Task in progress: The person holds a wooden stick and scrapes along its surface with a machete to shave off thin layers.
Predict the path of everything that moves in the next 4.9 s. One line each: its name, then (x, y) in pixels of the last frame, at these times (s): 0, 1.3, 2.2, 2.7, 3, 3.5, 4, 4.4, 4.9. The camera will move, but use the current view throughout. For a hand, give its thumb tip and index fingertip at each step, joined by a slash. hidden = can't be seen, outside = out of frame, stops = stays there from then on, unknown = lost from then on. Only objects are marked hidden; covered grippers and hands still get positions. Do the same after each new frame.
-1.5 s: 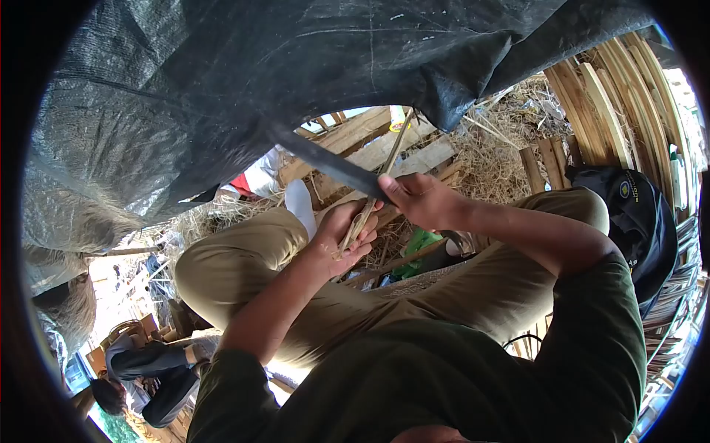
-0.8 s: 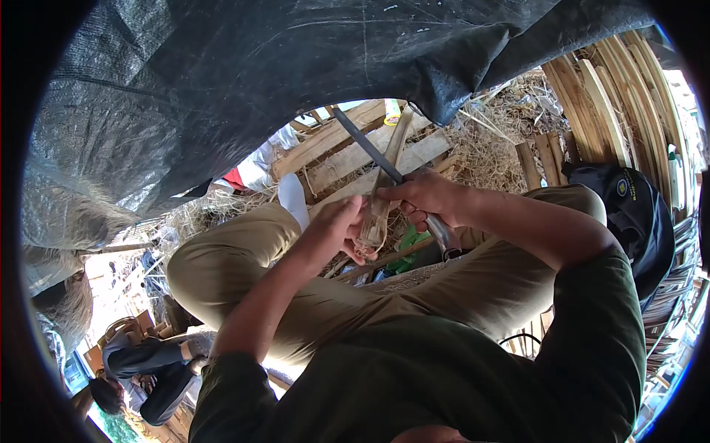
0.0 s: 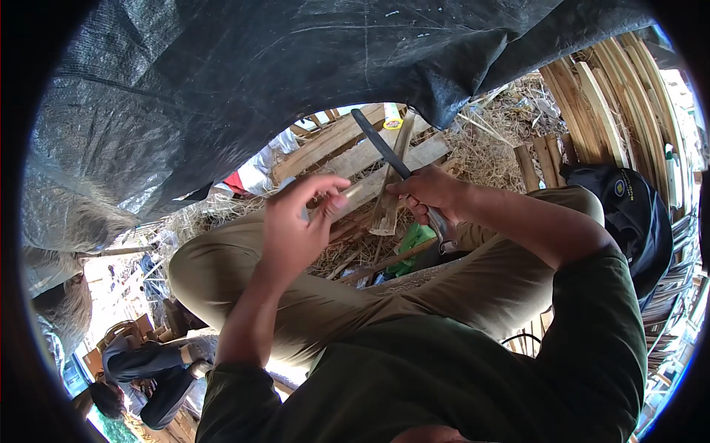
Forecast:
dark-bladed machete: (397, 165) (387, 159) (387, 144) (374, 157) (370, 155) (392, 146) (368, 160) (368, 153) (389, 144)
flat wooden stick: (394, 174) (386, 176) (375, 171) (373, 179) (368, 182) (369, 178) (369, 179) (366, 175) (367, 170)
left hand: (351, 202)/(344, 181) (375, 202)/(382, 208) (359, 201)/(371, 215) (364, 205)/(371, 214) (362, 207)/(365, 213) (364, 205)/(365, 206) (360, 204)/(365, 206) (353, 202)/(360, 202) (345, 199)/(359, 201)
right hand: (389, 188)/(403, 195) (410, 160)/(419, 167) (398, 154)/(415, 164) (389, 163)/(410, 174) (386, 164)/(411, 174) (396, 152)/(421, 168) (383, 169)/(403, 176) (383, 159)/(408, 171) (395, 158)/(416, 167)

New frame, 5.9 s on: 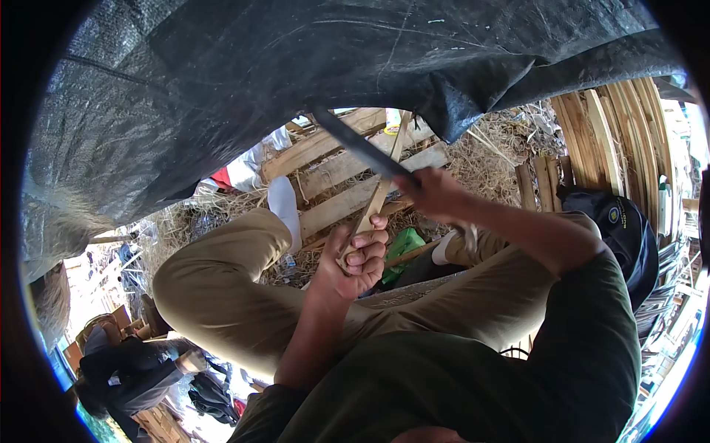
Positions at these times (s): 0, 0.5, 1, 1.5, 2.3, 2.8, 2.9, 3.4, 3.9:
dark-bladed machete: (386, 166) (375, 169) (379, 171) (388, 157) (366, 176) (386, 160) (393, 165) (379, 176) (398, 172)
left hand: (350, 216)/(374, 220) (358, 218)/(376, 223) (357, 220)/(374, 224) (360, 225)/(371, 227) (357, 226)/(369, 226) (368, 225)/(376, 229) (371, 231)/(379, 237) (371, 234)/(380, 244) (372, 226)/(382, 237)
right hand: (397, 179)/(418, 194) (397, 184)/(413, 192) (399, 185)/(414, 194) (404, 170)/(423, 186) (394, 191)/(395, 195) (402, 173)/(421, 180) (410, 175)/(429, 181) (399, 185)/(420, 195) (406, 183)/(427, 194)

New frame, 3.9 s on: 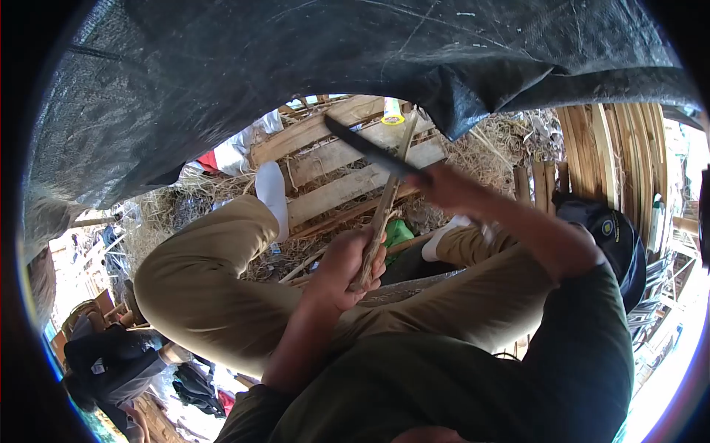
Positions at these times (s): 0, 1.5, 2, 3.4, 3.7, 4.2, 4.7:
dark-bladed machete: (399, 168) (382, 169) (379, 189) (384, 197) (390, 204) (394, 214) (405, 226)
flat wooden stick: (388, 196) (389, 198) (394, 207) (401, 205) stops
left hand: (372, 227)/(383, 240) (374, 230)/(383, 232) (380, 231)/(391, 242) (389, 229)/(400, 238) (393, 231)/(403, 239) (388, 223)/(391, 235) (389, 221)/(397, 231)
right hand: (408, 181)/(427, 193) (416, 192)/(418, 175) (407, 193)/(421, 206) (397, 207)/(410, 237) (401, 211)/(408, 247) (405, 225)/(423, 258) (421, 242)/(430, 272)

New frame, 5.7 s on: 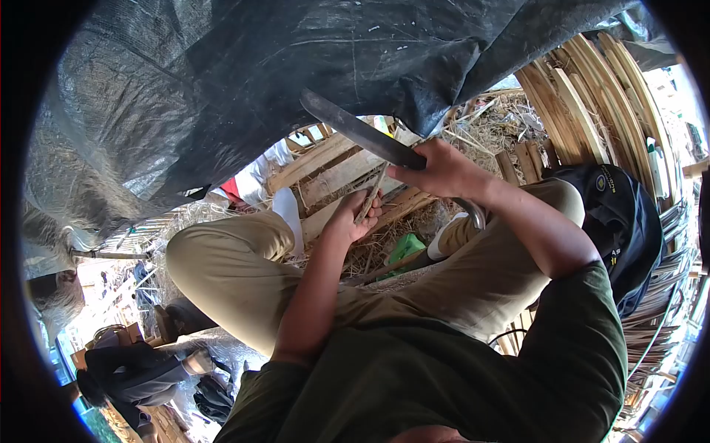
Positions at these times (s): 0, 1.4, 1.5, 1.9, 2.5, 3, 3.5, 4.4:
dark-bladed machete: (388, 148) (387, 156) (387, 156) (377, 154) (354, 179) (375, 165) (366, 157) (363, 161)
flat wooden stick: (380, 177) (373, 175) (373, 175) (364, 172) (371, 176) (368, 175) (355, 173) (357, 169)
left hand: (374, 189)/(379, 193) (368, 197)/(373, 202) (369, 199)/(373, 204) (358, 196)/(362, 202) (361, 204)/(369, 209) (362, 197)/(369, 199) (346, 191)/(353, 189) (350, 190)/(356, 188)
right hand: (392, 169)/(419, 178) (399, 164)/(417, 166) (398, 164)/(417, 169) (387, 158)/(406, 169) (371, 180)/(393, 186) (382, 170)/(401, 180) (377, 164)/(401, 178) (378, 170)/(381, 163)

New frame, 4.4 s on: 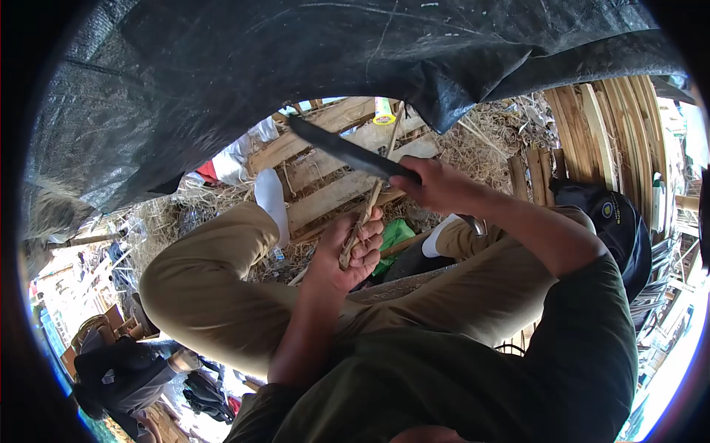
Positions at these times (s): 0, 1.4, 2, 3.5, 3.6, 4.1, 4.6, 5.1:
dark-bladed machete: (377, 166) (373, 188) (373, 198) (370, 198) (370, 196) (376, 199) (368, 201) (389, 177)
left hand: (365, 210)/(375, 212) (365, 217)/(387, 205) (365, 218)/(384, 215) (362, 207)/(372, 217) (365, 210)/(372, 219) (366, 203)/(386, 192) (368, 210)/(386, 194) (363, 201)/(376, 203)
right hand: (397, 181)/(398, 170) (397, 200)/(386, 174) (394, 214)/(384, 187) (395, 208)/(389, 190) (399, 211)/(399, 202) (390, 206)/(412, 233) (390, 208)/(412, 231) (403, 193)/(421, 214)

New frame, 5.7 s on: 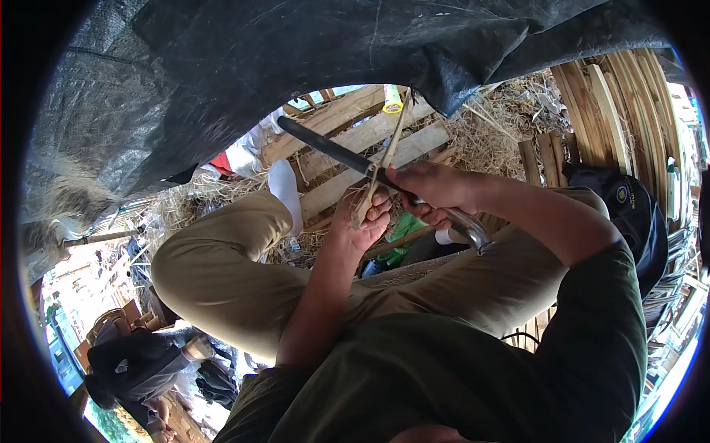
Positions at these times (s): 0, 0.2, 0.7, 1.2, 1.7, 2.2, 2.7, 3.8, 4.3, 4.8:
dark-bladed machete: (373, 172) (367, 181) (373, 184) (370, 185) (376, 167) (406, 145) (410, 161) (381, 191) (385, 158) (376, 172)
flat wooden stick: (385, 165) (390, 168) (389, 169) (391, 169) (393, 163) (397, 157) (407, 161) (395, 184) (382, 180) (382, 181)
left hand: (370, 182)/(390, 170) (381, 181)/(396, 177) (383, 183)/(397, 175) (378, 179)/(397, 175) (380, 175)/(397, 174) (384, 178)/(392, 182) (402, 189)/(413, 188) (396, 157)/(410, 167) (390, 153)/(405, 154) (389, 159)/(403, 157)
right hand: (391, 172)/(412, 207) (387, 183)/(414, 212) (391, 183)/(414, 217) (393, 190)/(409, 226) (399, 175)/(413, 211) (403, 165)/(421, 182) (397, 174)/(413, 187) (385, 214)/(400, 219) (404, 167)/(425, 186) (396, 187)/(415, 192)

